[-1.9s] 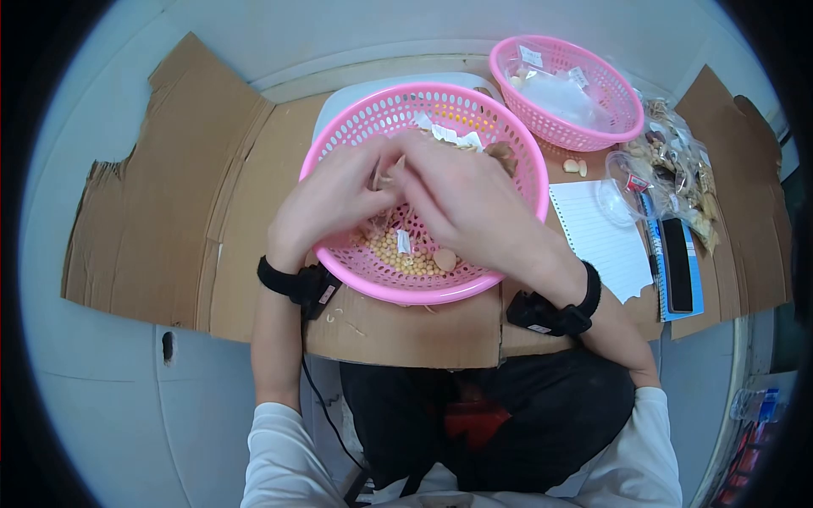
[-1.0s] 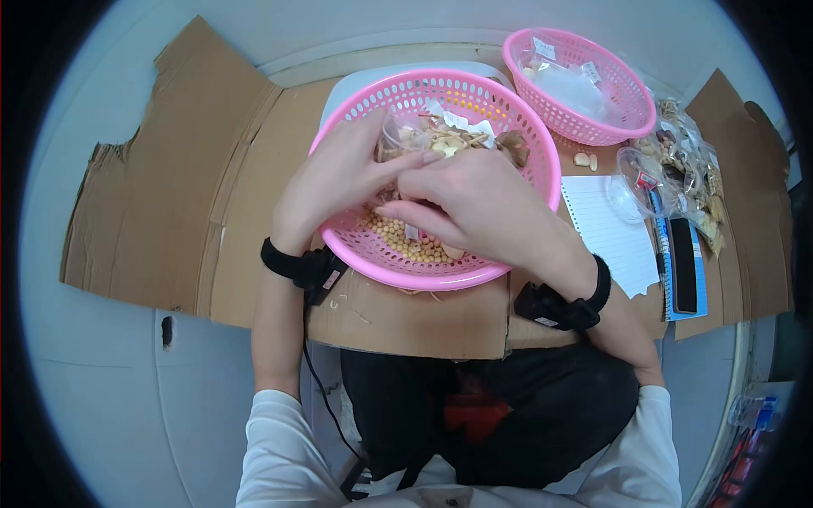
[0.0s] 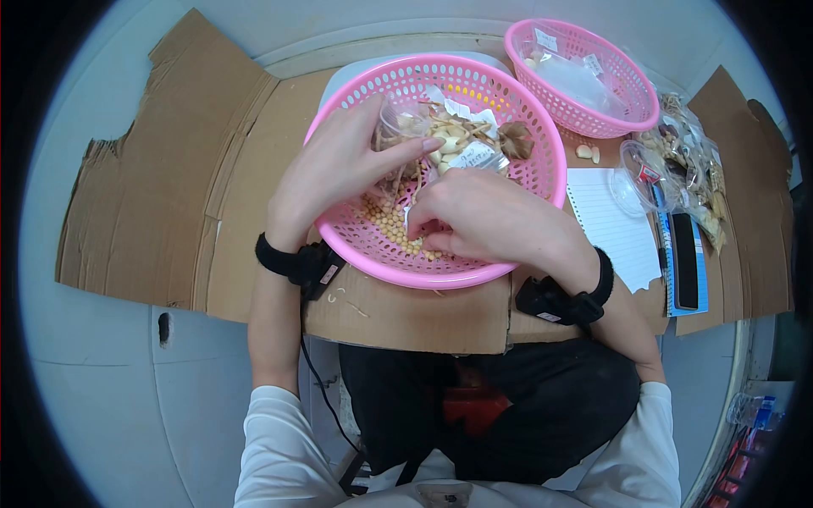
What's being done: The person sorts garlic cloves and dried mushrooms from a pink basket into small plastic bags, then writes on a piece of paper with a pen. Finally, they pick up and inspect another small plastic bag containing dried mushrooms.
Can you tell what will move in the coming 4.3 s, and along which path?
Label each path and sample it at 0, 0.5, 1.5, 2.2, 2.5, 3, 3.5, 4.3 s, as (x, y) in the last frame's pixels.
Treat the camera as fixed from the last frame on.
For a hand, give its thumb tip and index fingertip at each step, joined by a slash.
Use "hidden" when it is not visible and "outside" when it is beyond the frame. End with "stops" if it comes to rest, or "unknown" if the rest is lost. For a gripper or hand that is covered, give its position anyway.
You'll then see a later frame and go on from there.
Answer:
left hand: (429, 148)/(390, 133) (428, 147)/(392, 133) (427, 146)/(395, 128) (428, 168)/(406, 130) (425, 175)/(417, 128) (416, 137)/(380, 110) stops
right hand: (436, 237)/(428, 232) (453, 197)/(449, 191) (450, 198)/(443, 186) (442, 141)/(442, 109) (436, 154)/(428, 129) (444, 153)/(451, 154) (444, 202)/(431, 180) (450, 204)/(447, 195)

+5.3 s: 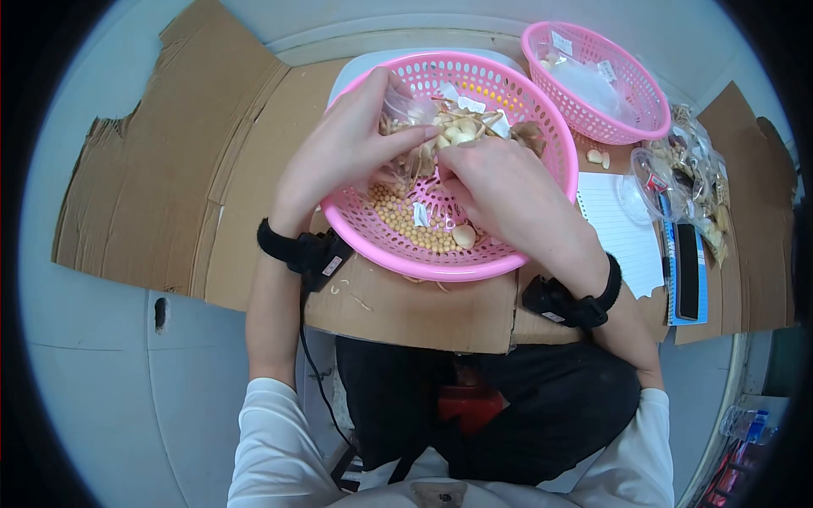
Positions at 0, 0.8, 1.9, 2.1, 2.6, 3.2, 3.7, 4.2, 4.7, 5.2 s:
small clear plastic bag of dried strips: (403, 130) (404, 130) (411, 128) (412, 129) (408, 131) (412, 129) (412, 129) (405, 134) (412, 131) (426, 141)
left hand: (432, 133)/(401, 93) (433, 131)/(399, 95) (430, 128)/(394, 101) (429, 128)/(393, 104) (428, 129)/(391, 102) (424, 128)/(392, 99) (425, 130)/(393, 102) (420, 141)/(387, 119) (425, 134)/(398, 105) (434, 166)/(416, 107)
right hand: (452, 182)/(460, 177) (453, 187)/(454, 175) (458, 189)/(446, 172) (455, 188)/(448, 175) (438, 189)/(462, 186) (449, 190)/(462, 182) (451, 186)/(455, 175) (444, 195)/(461, 184) (440, 182)/(452, 174) (450, 116)/(465, 116)

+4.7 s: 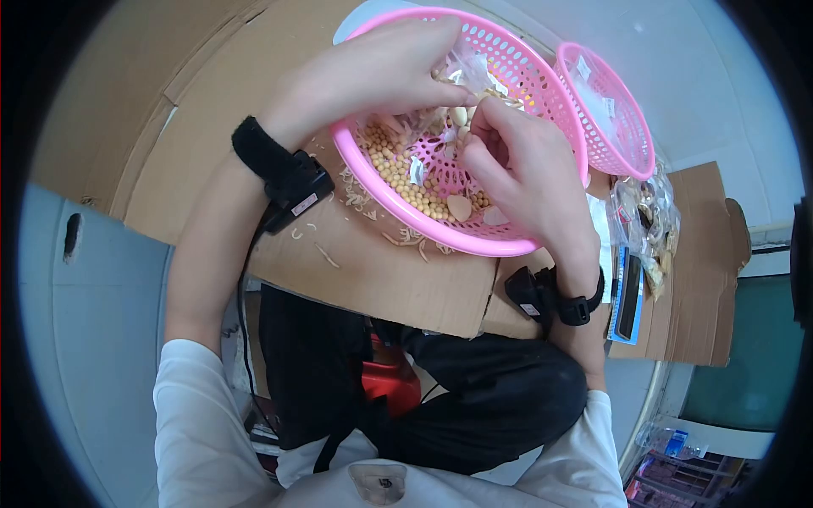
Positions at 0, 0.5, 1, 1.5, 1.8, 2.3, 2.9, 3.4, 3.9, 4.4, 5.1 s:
small clear plastic bag of dried strips: (447, 84) (456, 99) (458, 97) (458, 103) (458, 103) (449, 93) (449, 92) (452, 93) (452, 91) stops
small white paper label: (417, 170) (417, 170) (417, 170) (417, 170) (417, 170) (417, 170) (424, 147) stops
left hand: (467, 91)/(438, 53) (458, 126)/(458, 63) (461, 122)/(471, 61) (463, 135)/(476, 71) (466, 147)/(485, 82) (453, 106)/(450, 62) (455, 96)/(442, 58) (465, 108)/(443, 70) (462, 108)/(445, 63) (472, 111)/(451, 67) (459, 95)/(427, 78)
right hand: (469, 144)/(478, 141) (514, 86)/(523, 93) (504, 102)/(519, 110) (501, 104)/(502, 98) (504, 110)/(498, 95) (468, 149)/(460, 137) (460, 169)/(444, 152) (447, 189)/(436, 174) (452, 186)/(441, 174) (455, 186)/(448, 180) (467, 152)/(458, 130)

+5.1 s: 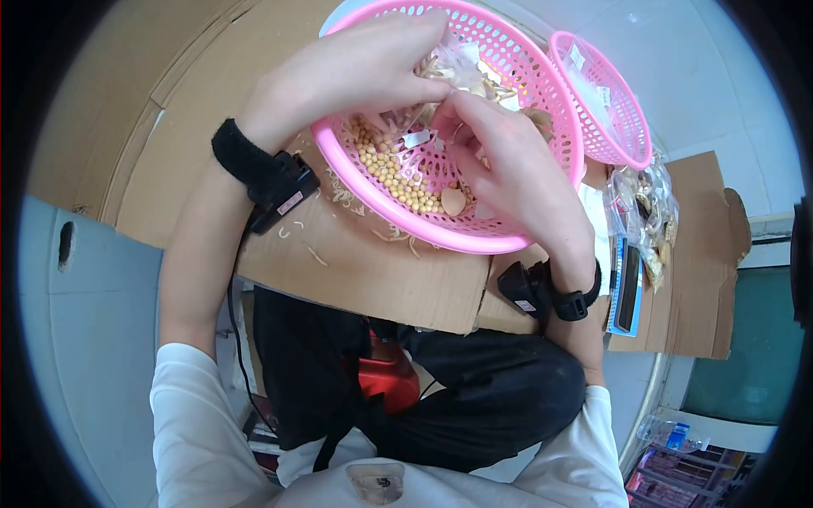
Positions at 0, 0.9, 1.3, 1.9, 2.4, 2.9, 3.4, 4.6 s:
small clear plastic bag of dried strips: (437, 76) (439, 94) (441, 96) (438, 82) stops
left hand: (446, 85)/(413, 69) (444, 123)/(479, 59) (440, 128)/(485, 61) (442, 94)/(435, 47) (448, 102)/(433, 57) (447, 97)/(436, 50) (455, 99)/(439, 63) (452, 99)/(435, 71)
right hand: (457, 143)/(446, 121) (485, 99)/(481, 59) (488, 100)/(478, 62) (446, 148)/(445, 143) (442, 178)/(423, 168) (442, 181)/(429, 172) (439, 182)/(432, 175) (447, 175)/(439, 171)

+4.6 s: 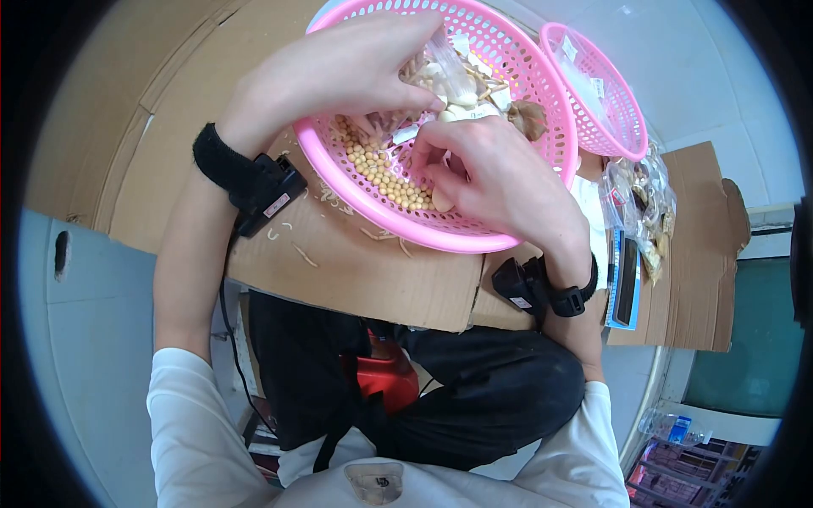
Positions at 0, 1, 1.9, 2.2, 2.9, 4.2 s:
left hand: (439, 93)/(421, 65) (442, 95)/(415, 61) (443, 95)/(413, 62) (445, 96)/(415, 63) (440, 115)/(415, 78) (446, 102)/(413, 75)
right hand: (436, 171)/(428, 167) (443, 171)/(426, 167) (439, 169)/(418, 163) (434, 174)/(422, 168) (465, 90)/(476, 85) (430, 184)/(419, 174)

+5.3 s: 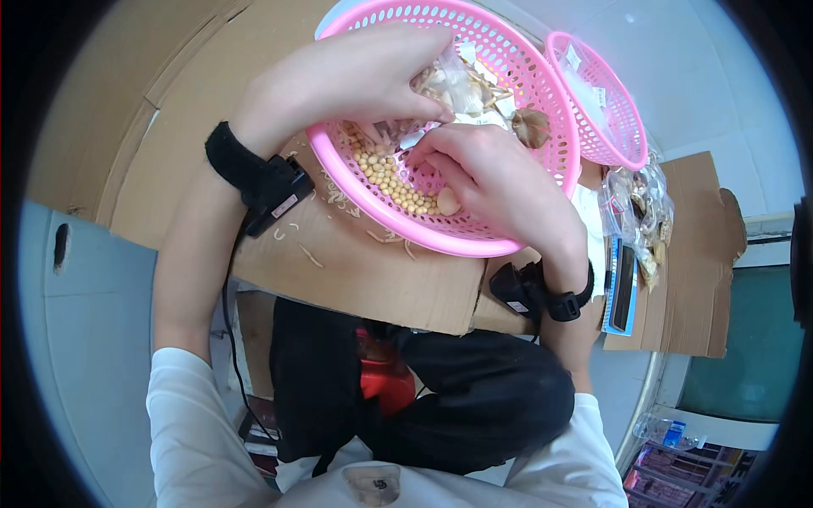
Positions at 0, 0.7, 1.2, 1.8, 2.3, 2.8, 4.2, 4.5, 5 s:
left hand: (439, 107)/(433, 63) (447, 104)/(430, 64) (449, 121)/(420, 86) (452, 130)/(460, 83) (474, 83)/(420, 72) (472, 84)/(411, 71) (475, 91)/(415, 80) stops
right hand: (435, 160)/(425, 159) (432, 144)/(438, 139) (487, 99)/(492, 85) (495, 125)/(473, 91) (497, 131)/(490, 111) (479, 149)/(471, 154) (479, 176)/(478, 166) (469, 164)/(471, 164) (486, 113)/(492, 124)

